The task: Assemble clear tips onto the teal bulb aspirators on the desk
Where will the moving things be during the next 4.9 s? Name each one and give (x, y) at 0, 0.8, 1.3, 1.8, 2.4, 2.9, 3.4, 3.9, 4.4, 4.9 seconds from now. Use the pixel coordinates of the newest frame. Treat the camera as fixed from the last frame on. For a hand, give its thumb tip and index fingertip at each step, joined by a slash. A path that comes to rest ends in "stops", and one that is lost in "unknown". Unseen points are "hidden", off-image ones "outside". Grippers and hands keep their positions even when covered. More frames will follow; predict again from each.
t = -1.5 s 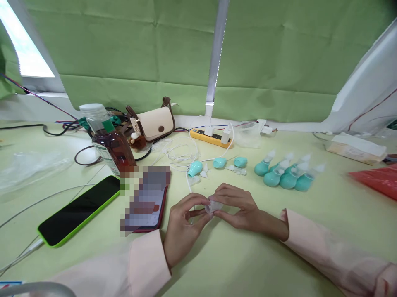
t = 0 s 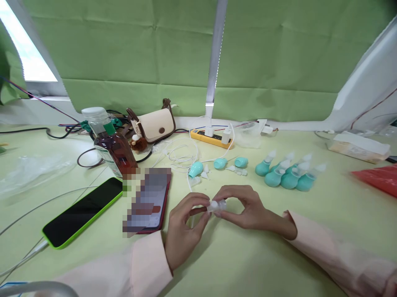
teal bulb: (220, 163) (220, 163) (220, 163) (218, 165) (227, 170) (223, 205) (223, 208) (221, 209) stops
clear plastic connector: (216, 206) (214, 210) (206, 205) (206, 203) (200, 198) (200, 197) (202, 199) (201, 198) stops
left hand: (212, 213)/(213, 207) (216, 213)/(213, 199) (212, 207)/(211, 198) (210, 209)/(207, 196) (202, 200)/(205, 190) (200, 195)/(196, 190) (202, 196)/(198, 194) (203, 197)/(198, 194) (205, 197)/(199, 194) (202, 195)/(198, 195)
right hand: (218, 213)/(215, 205) (217, 214)/(216, 210) (228, 174)/(226, 159) (227, 174)/(217, 162) (229, 177)/(224, 167) (228, 219)/(227, 197) (229, 221)/(226, 213) (224, 226)/(231, 214) (225, 217)/(228, 208) (225, 201)/(220, 207)

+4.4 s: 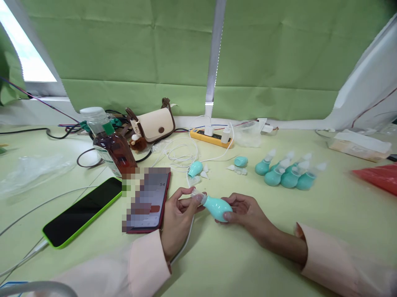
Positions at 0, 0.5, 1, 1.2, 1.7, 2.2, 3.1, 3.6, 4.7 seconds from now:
teal bulb: (218, 209) (217, 209) (220, 210) (220, 210) (219, 211) (218, 210) (213, 217) (211, 218) (202, 216)
clear plastic connector: (199, 197) (198, 197) (200, 200) (200, 199) (201, 199) (201, 198) (216, 207) (219, 207) (215, 201)
translucent white nozzle tip: (242, 172) (242, 172) (242, 172) (242, 172) (242, 172) (242, 172) hidden hidden (228, 177)
left hand: (204, 197)/(198, 194) (201, 194)/(197, 194) (202, 194)/(198, 194) (203, 195)/(198, 194) (204, 197)/(197, 194) (202, 197)/(198, 194) (216, 223)/(215, 197) (218, 221)/(222, 208) (213, 214)/(214, 202)
right hand: (224, 217)/(227, 207) (224, 200)/(219, 207) (224, 220)/(225, 204) (220, 221)/(227, 210) (221, 205)/(226, 214) (222, 200)/(211, 205) (233, 178)/(228, 166) (235, 174)/(228, 168) (231, 179)/(228, 178)

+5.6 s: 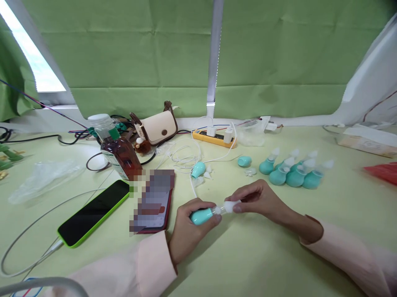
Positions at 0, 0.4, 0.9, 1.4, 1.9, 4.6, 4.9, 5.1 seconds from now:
translucent white nozzle tip: (231, 206) (229, 200) (233, 210) (231, 214) (229, 216) (329, 155) (329, 155) hidden
left hand: (221, 216)/(218, 209) (221, 215)/(217, 209) (225, 220)/(221, 214) (225, 222)/(223, 217) (225, 224)/(226, 219) (219, 226)/(227, 226) stops
right hand: (234, 212)/(229, 201) (232, 206)/(227, 195) (243, 218)/(235, 209) (241, 221)/(235, 217) (239, 223)/(234, 218) (327, 148)/(330, 147) (323, 145)/(327, 147) (356, 128)/(355, 129)

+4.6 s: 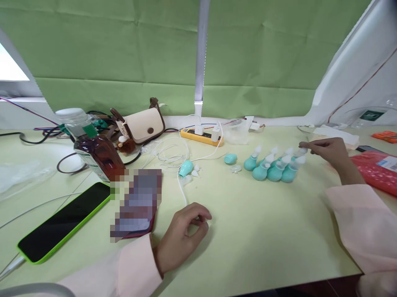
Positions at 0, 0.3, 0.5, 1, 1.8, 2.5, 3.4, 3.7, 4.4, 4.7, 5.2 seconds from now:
clear plastic connector: (236, 169) (236, 169) (236, 169) hidden hidden hidden (202, 208) (202, 208) (202, 213) (200, 210) (201, 210)
left hand: (206, 225)/(214, 224) (205, 225)/(213, 226) (206, 224)/(215, 223) (205, 224)/(215, 225) (205, 224)/(214, 225) (206, 216)/(211, 217) (209, 214)/(198, 198) (208, 214)/(198, 197) (207, 217)/(208, 209) (205, 214)/(206, 199) (203, 208)/(203, 207)
right hand: (300, 146)/(303, 145) (297, 143)/(301, 145) (322, 128)/(321, 129) (233, 174)/(224, 173) (227, 174)/(224, 173) (215, 182)/(219, 189) (196, 174)/(197, 192) (197, 173)/(197, 193) (209, 186)/(218, 192) (227, 200)/(220, 196) (218, 213)/(217, 210)

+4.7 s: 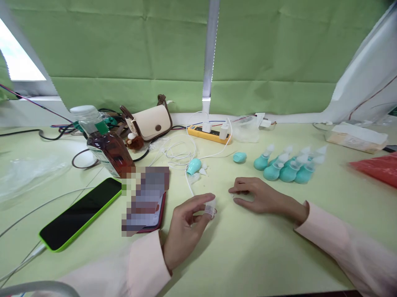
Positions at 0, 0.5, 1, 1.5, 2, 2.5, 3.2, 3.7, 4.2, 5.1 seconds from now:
clear plastic connector: (210, 209) (210, 208) (216, 214) (218, 215) (214, 216) (214, 214) (217, 216) (212, 213) (209, 208) (205, 204)
left hand: (214, 213)/(216, 198) (213, 206)/(212, 206) (218, 209)/(218, 211) (222, 213)/(220, 212) (219, 214)/(222, 211) (215, 210)/(217, 210) (219, 212)/(213, 208) (216, 208)/(214, 211) (214, 204)/(220, 208) (212, 203)/(214, 202)
right hand: (237, 199)/(229, 195) (228, 212)/(226, 210) (225, 218)/(220, 216) (224, 216)/(220, 212) (227, 220)/(218, 215) (225, 228)/(214, 212) (224, 221)/(218, 214) (226, 204)/(219, 185) (207, 188)/(201, 176) (236, 164)/(233, 157)

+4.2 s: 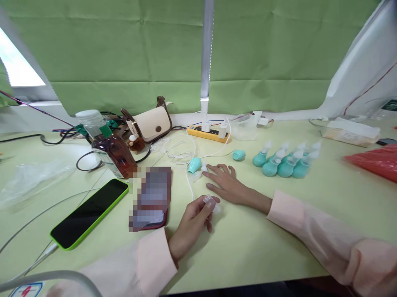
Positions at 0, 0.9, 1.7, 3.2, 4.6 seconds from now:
teal bulb: (239, 155) (235, 158) (230, 191) (236, 203) (249, 214)
clear plastic connector: (212, 204) (207, 200) (209, 200) (213, 210) (224, 221)
left hand: (216, 200)/(222, 204) (214, 199)/(216, 198) (217, 203)/(209, 198) (223, 214)/(213, 222) (224, 219)/(219, 235)
right hand: (209, 185)/(203, 174) (235, 161)/(233, 155) (237, 200)/(228, 185) (247, 219)/(235, 197) (244, 229)/(237, 208)

